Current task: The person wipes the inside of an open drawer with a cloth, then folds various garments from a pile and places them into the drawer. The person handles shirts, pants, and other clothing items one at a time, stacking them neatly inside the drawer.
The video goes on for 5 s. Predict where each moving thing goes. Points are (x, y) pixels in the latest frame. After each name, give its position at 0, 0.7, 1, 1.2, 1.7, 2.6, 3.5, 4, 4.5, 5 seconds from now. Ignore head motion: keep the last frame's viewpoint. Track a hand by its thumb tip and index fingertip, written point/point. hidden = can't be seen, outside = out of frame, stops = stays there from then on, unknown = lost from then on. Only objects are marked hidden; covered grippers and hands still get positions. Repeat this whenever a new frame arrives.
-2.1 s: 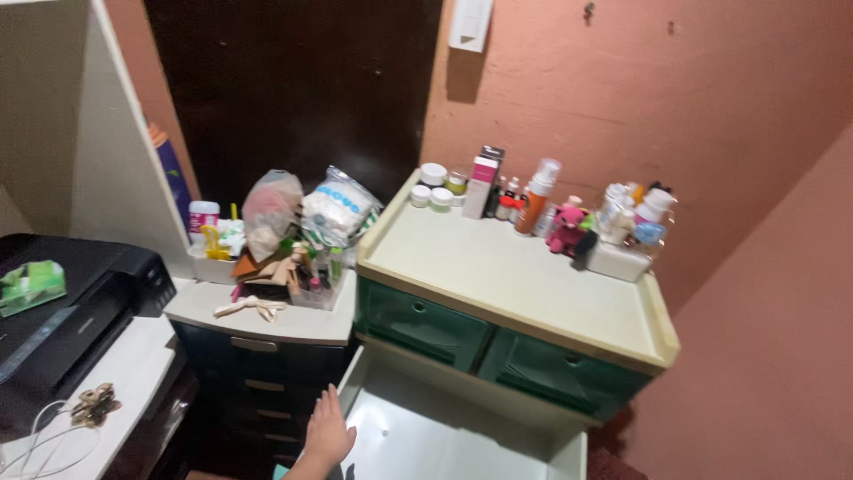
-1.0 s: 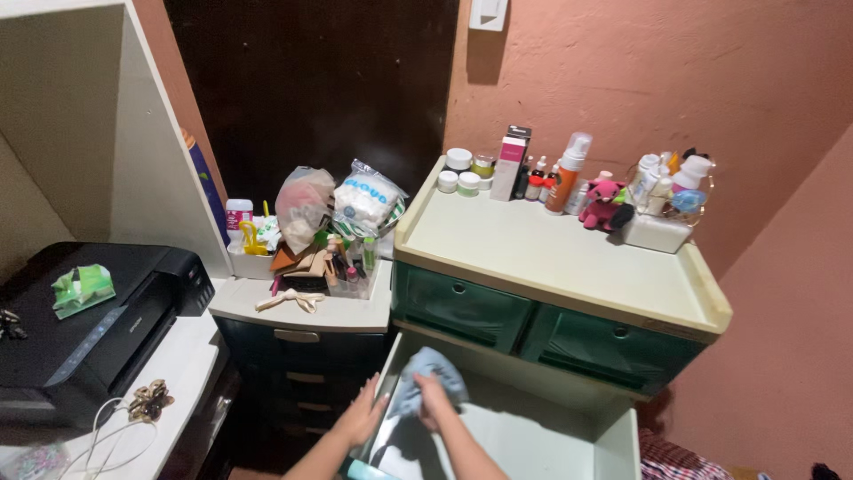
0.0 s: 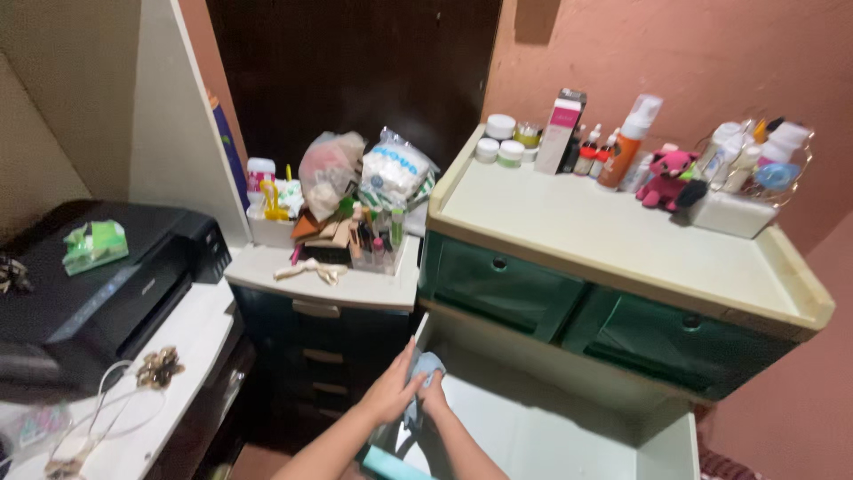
light blue cleaning cloth: (422, 380) (486, 396) (663, 424) (614, 468) (526, 447) (363, 408) (384, 458) outside outside outside
wide teal-fronted plastic drawer: (533, 424) (533, 442) (515, 438) (527, 430) (527, 432) (524, 429) (524, 441) (526, 444) (527, 454) (523, 472)
left hand: (424, 375)/(409, 338) (420, 395)/(399, 352) (422, 406)/(396, 354) (422, 402)/(396, 350) (399, 384)/(403, 354) (322, 387)/(365, 400) (384, 418)/(370, 415) (385, 420)/(372, 418) (386, 427)/(371, 425) outside/(424, 453)
right hand: (410, 372)/(430, 355) (505, 379)/(508, 375) (637, 439)/(631, 420) outside (473, 479)/(466, 478) (337, 440)/(347, 416) (386, 477)/(388, 447) outside outside outside

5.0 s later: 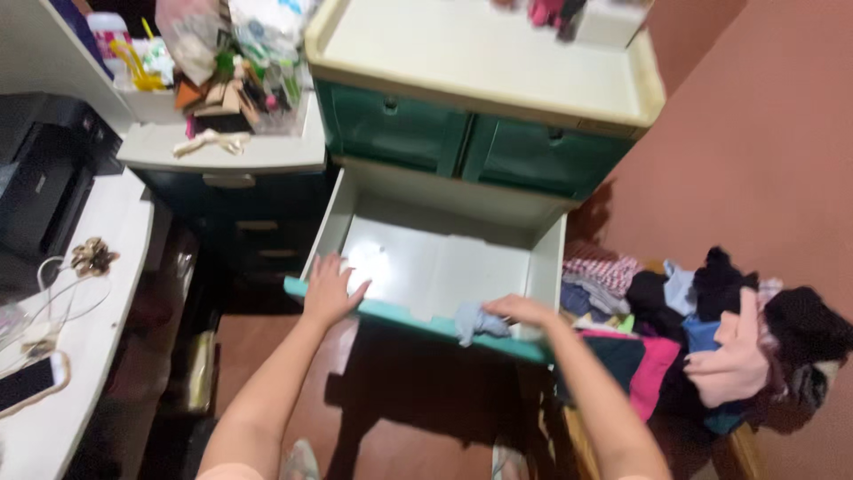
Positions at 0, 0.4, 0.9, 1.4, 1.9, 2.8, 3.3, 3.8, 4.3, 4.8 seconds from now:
light blue cleaning cloth: (477, 321) (474, 326) (527, 296) hidden hidden (380, 235) (494, 263) (509, 253) (525, 242) hidden
wide teal-fronted plastic drawer: (433, 267) (437, 250) (439, 251) (434, 251) (438, 255) (441, 242) (428, 231) (435, 236) (439, 242) (438, 243)
left hand: (367, 285)/(351, 268) (378, 313)/(348, 290) (376, 312)/(345, 290) (378, 311)/(347, 283) (374, 305)/(346, 240) (367, 292)/(337, 271) (375, 286)/(343, 270) (378, 289)/(346, 271) (383, 291)/(353, 272) (382, 291)/(356, 273)
right hand: (486, 309)/(482, 312) (491, 343)/(478, 328) (536, 289)/(524, 273) (493, 321)/(491, 318) (356, 285)/(348, 278) (396, 242)/(372, 233) (499, 238)/(506, 234) (458, 293)/(457, 301) (538, 229)/(538, 225) (521, 313)/(522, 311)

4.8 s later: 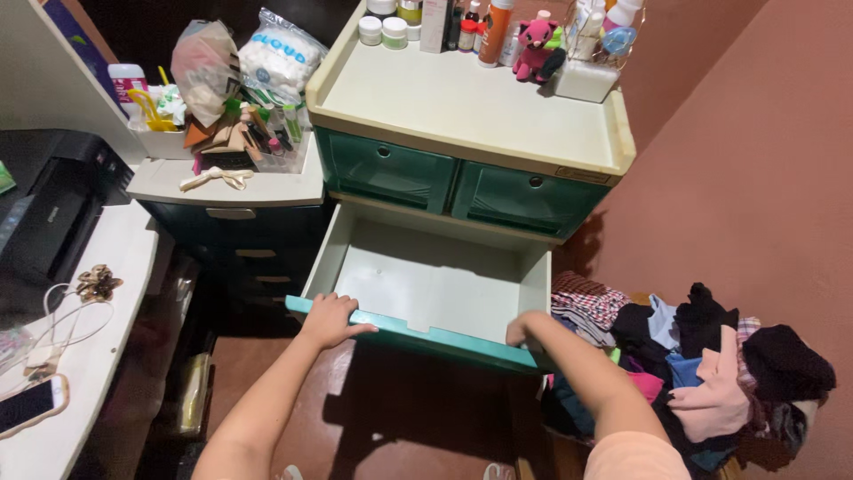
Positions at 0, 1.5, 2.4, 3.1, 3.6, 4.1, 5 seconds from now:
light blue cleaning cloth: hidden (407, 340) (419, 293) (499, 350) (541, 318) (586, 82) (581, 104)
left hand: (374, 331)/(351, 314) (296, 281)/(300, 282) (315, 286)/(300, 289) (315, 282)/(300, 285) (313, 285)/(296, 289) (313, 281)/(298, 285) (319, 251)/(302, 252)
right hand: (511, 352)/(512, 351) (444, 354)/(413, 343) (435, 307)/(434, 293) (526, 379)/(517, 365) (563, 316)/(545, 298) (581, 114)/(600, 87) (442, 331)/(426, 293)

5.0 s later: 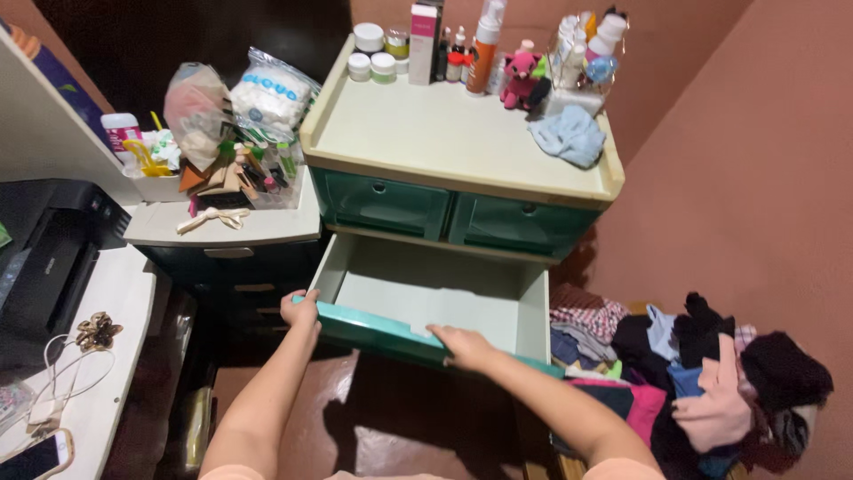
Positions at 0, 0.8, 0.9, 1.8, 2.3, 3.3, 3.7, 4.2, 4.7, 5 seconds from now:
wide teal-fronted plastic drawer: (432, 301) (434, 281) (433, 284) (420, 283) stops
red, white and navy checkered garment: (586, 315) (586, 315) (586, 315) (586, 315) (593, 320) (616, 305) (546, 287) (392, 136) (386, 147) (368, 141)
left hand: (319, 286)/(301, 287) (420, 322)/(404, 282) (439, 321)/(432, 285) (583, 367)/(583, 362) (573, 320)/(566, 323) (572, 316)/(567, 298) (483, 307)/(480, 294) (350, 140)/(344, 139) (386, 157)/(368, 131) (438, 158)/(424, 126)
right hand: (445, 363)/(428, 324) (476, 314)/(475, 294) (510, 308)/(508, 296) (591, 324)/(588, 313) (616, 349)/(611, 336) (661, 321)/(645, 306) (595, 297)/(582, 273) (433, 144)/(445, 120) (399, 160)/(401, 139) (482, 162)/(478, 152)

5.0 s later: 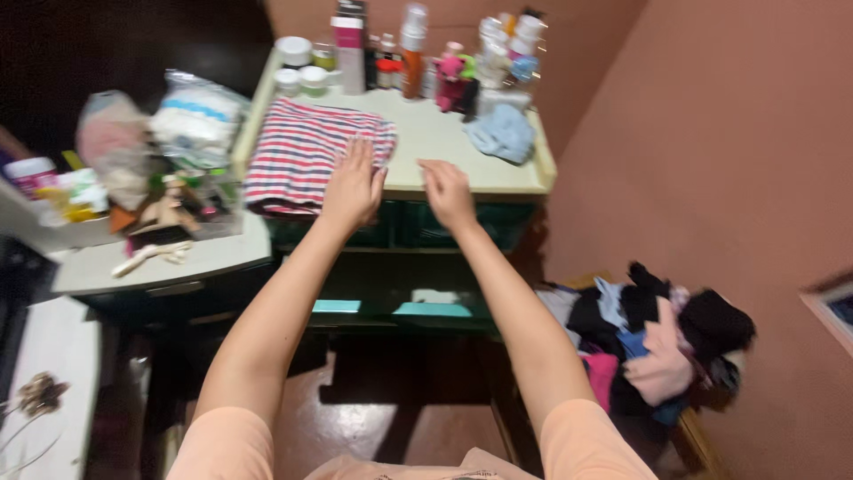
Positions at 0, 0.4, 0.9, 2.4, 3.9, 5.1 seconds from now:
red, white and navy checkered garment: (317, 156) (325, 173) stops
folded black garment: (714, 324) (714, 324) (708, 328) (328, 125) hidden hidden
beige-topped stack of folded clothes: (744, 368) (744, 368) (744, 368) (744, 368) (719, 327) (726, 335)
left hand: (386, 172)/(368, 142) (575, 249)/(571, 215) (634, 336)/(632, 298) (299, 145)/(281, 114) (619, 307)/(626, 282) (672, 368)/(673, 356)
right hand: (428, 172)/(423, 162) (642, 247)/(644, 239) (670, 344)/(717, 320) (349, 133)/(351, 117) (743, 317)/(748, 304) (693, 336)/(720, 320)

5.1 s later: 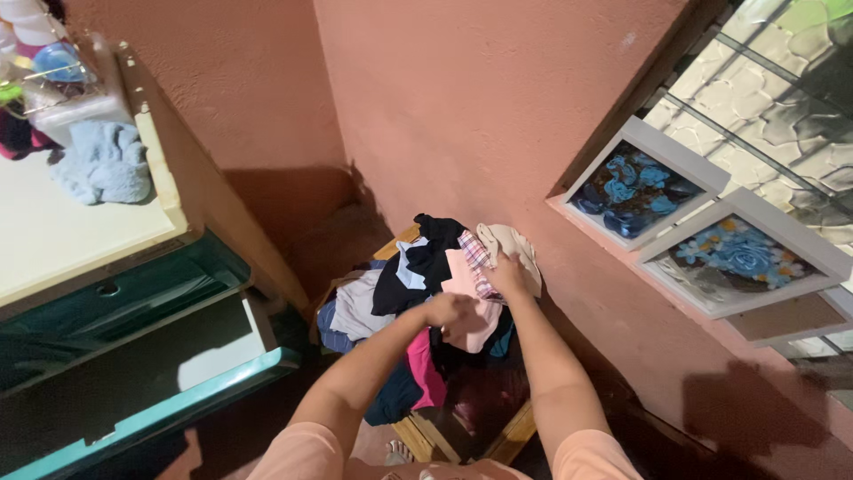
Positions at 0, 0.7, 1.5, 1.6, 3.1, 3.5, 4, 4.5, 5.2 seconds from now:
beige-topped stack of folded clothes: (505, 256) (493, 231) (286, 270) (242, 264) outside outside outside hidden hidden
pale pink garment: (469, 309) (469, 309) (469, 309) (469, 309) (469, 309) (469, 309) (471, 309) (489, 291) (508, 265)
left hand: (469, 313)/(473, 297) (444, 257)/(469, 267) (154, 285)/(204, 273) (52, 294)/(119, 278) outside (267, 268)/(231, 222) (409, 300)/(398, 273) (433, 300)/(427, 283) (449, 268)/(437, 253)
right hand: (479, 271)/(499, 241) (492, 266)/(497, 243) (248, 297)/(257, 269) (164, 305)/(182, 267) (16, 257)/(11, 253) (338, 224)/(334, 222) (447, 309)/(480, 276) (498, 272)/(520, 258) (498, 266)/(533, 248)

